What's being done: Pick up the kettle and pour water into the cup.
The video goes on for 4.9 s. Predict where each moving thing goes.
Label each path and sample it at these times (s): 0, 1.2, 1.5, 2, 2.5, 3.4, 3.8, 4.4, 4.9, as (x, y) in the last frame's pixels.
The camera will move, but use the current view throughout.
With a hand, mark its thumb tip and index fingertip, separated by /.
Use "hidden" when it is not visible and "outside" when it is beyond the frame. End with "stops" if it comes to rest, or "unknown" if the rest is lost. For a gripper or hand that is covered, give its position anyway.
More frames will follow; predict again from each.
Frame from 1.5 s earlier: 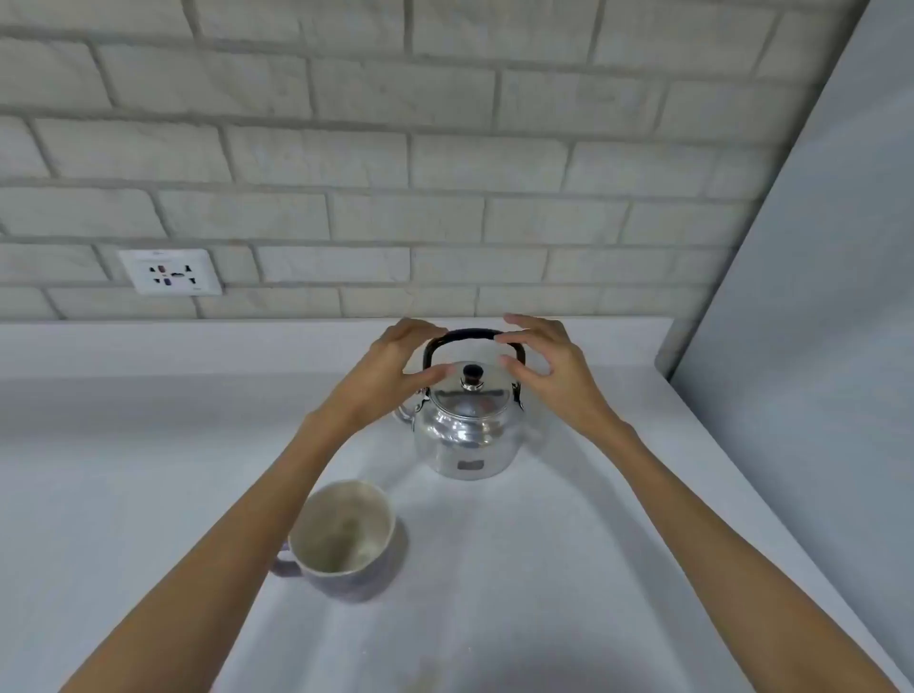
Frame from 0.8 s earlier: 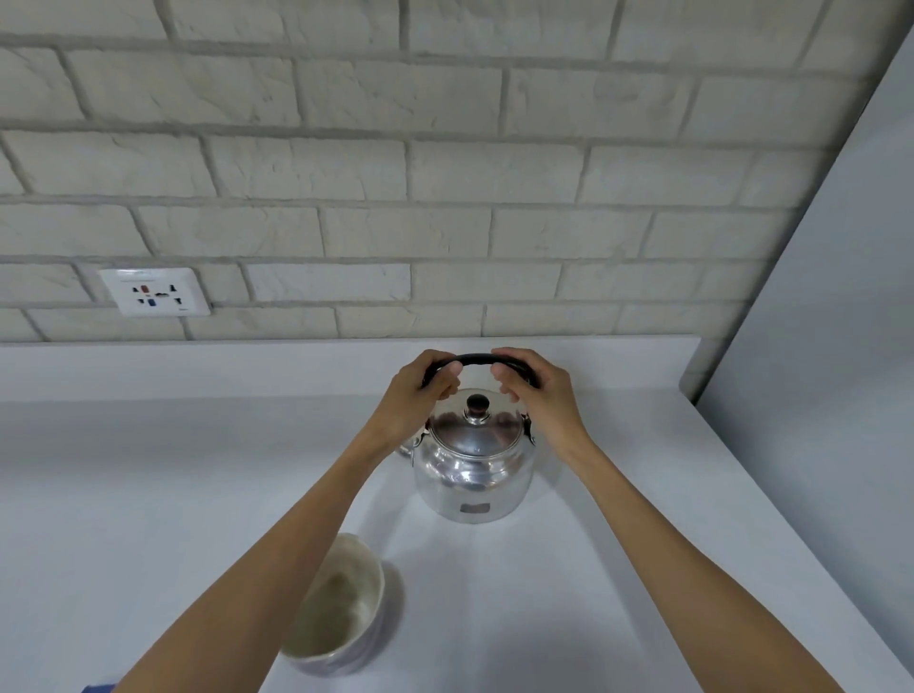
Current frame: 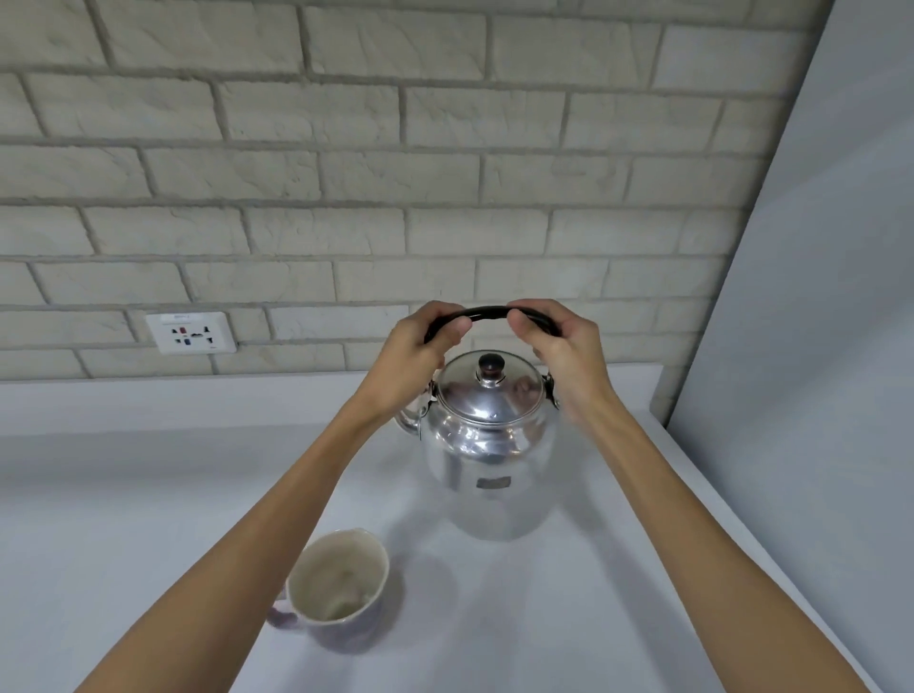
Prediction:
silver kettle with black handle: (488, 424) (487, 568) (489, 567) (496, 560) (498, 553) (508, 540) stops
left hand: (463, 317)/(469, 317) (338, 661)/(338, 514) (341, 652)/(338, 523) stops
right hand: (509, 313)/(510, 305) (441, 424)/(441, 415) (429, 436)/(428, 423) (425, 438)/(422, 425) (413, 441)/(413, 427) (413, 437)/(413, 424) (413, 435)/(413, 421) (410, 432)/(407, 419) (403, 439)/(404, 425)

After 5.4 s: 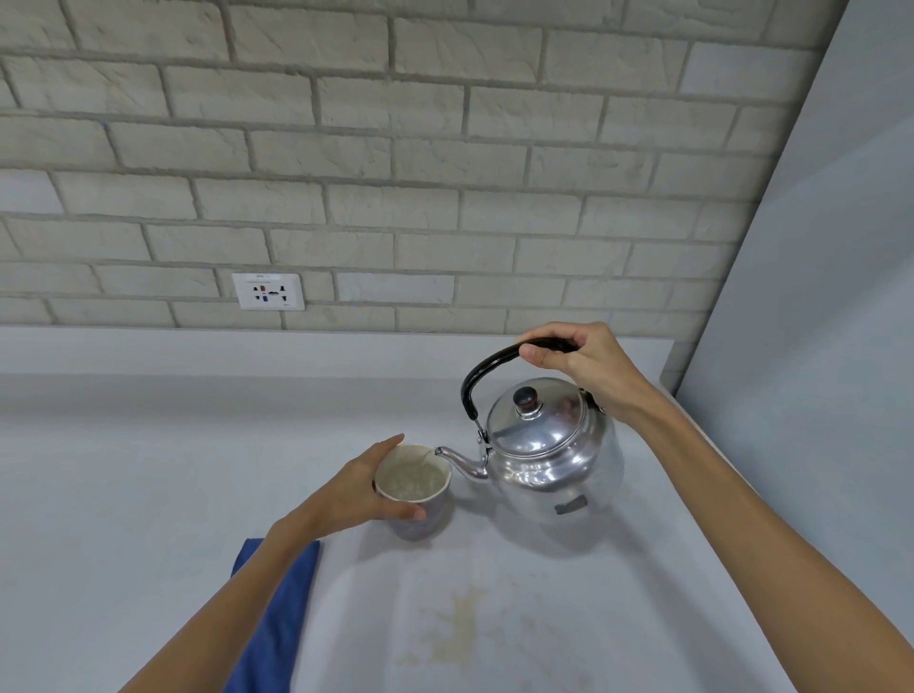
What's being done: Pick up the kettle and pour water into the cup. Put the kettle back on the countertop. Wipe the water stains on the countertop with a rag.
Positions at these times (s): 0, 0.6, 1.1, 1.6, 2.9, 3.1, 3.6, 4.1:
silver kettle with black handle: (550, 451) (534, 410) (510, 413) (497, 410) stops
blue rag: (273, 629) (273, 629) (273, 629) (273, 629) (273, 629) (273, 629) (273, 629) (245, 654)
left hand: (425, 514)/(406, 434) (466, 342)/(457, 299) (494, 334)/(501, 328) (483, 341)/(490, 338) (481, 351)/(476, 327) (455, 380)/(455, 364) (304, 551)/(321, 532) (236, 670)/(197, 645)
right hand: (520, 352)/(515, 344) (560, 300)/(551, 295) (528, 330)/(526, 324) (514, 340)/(513, 332) (516, 325)/(510, 310) (497, 358)/(487, 351) (378, 529)/(373, 528) (282, 554)/(309, 520)

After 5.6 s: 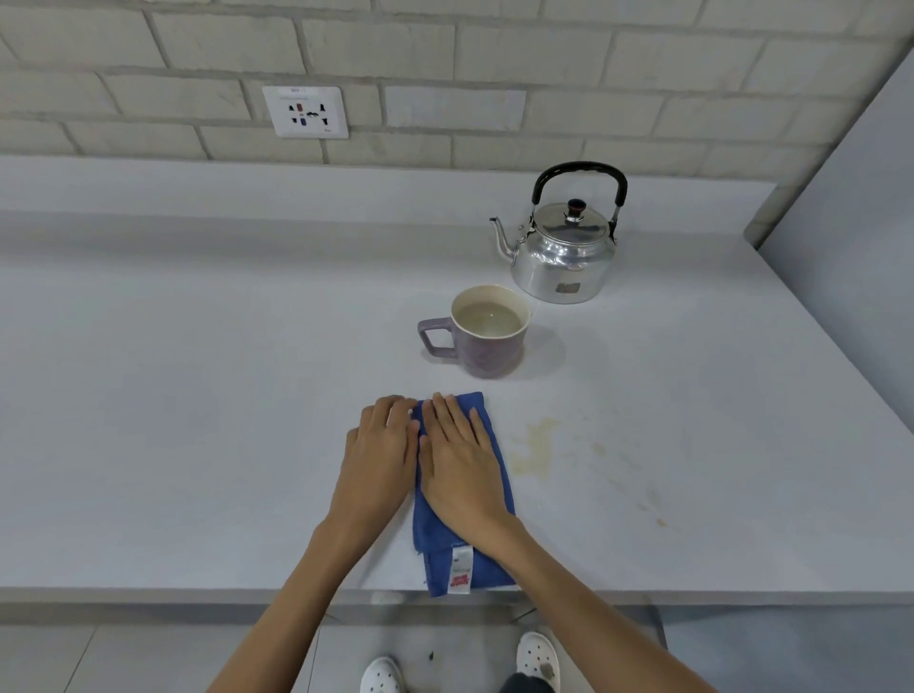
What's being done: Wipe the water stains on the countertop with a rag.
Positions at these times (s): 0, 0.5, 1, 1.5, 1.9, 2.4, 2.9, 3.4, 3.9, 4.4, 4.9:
blue rag: (463, 493) (557, 493) (527, 513) (605, 463) (553, 503) (647, 459) (553, 520) (640, 473) (497, 479) (493, 537) (402, 446)
left hand: (410, 424)/(415, 404) (438, 429)/(432, 392) (438, 435)/(430, 395) (440, 437)/(432, 396) (441, 437)/(433, 395) (442, 439)/(433, 399) (443, 439)/(432, 398) (440, 438)/(434, 397) (419, 425)/(420, 396) (410, 418)/(411, 394) (356, 479)/(352, 436)
right hand: (426, 436)/(429, 394) (522, 435)/(511, 394) (489, 466)/(477, 424) (571, 413)/(563, 379) (517, 460)/(496, 424) (617, 412)/(596, 380) (520, 480)/(494, 438) (606, 423)/(599, 386) (460, 429)/(465, 390) (446, 508)/(431, 463) (361, 398)/(372, 360)

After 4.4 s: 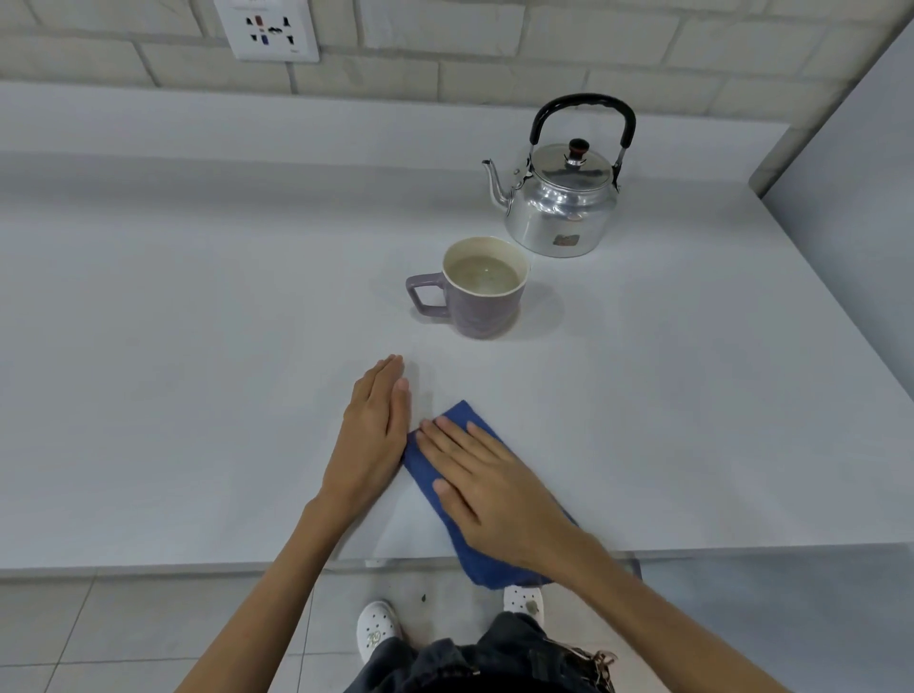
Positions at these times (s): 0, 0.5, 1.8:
blue rag: (486, 496) (386, 406) (294, 411)
left hand: (400, 382)/(400, 356) (344, 447)/(338, 403) (340, 431)/(304, 392)
right hand: (440, 475)/(423, 428) (345, 361)/(356, 320) (325, 346)/(312, 325)

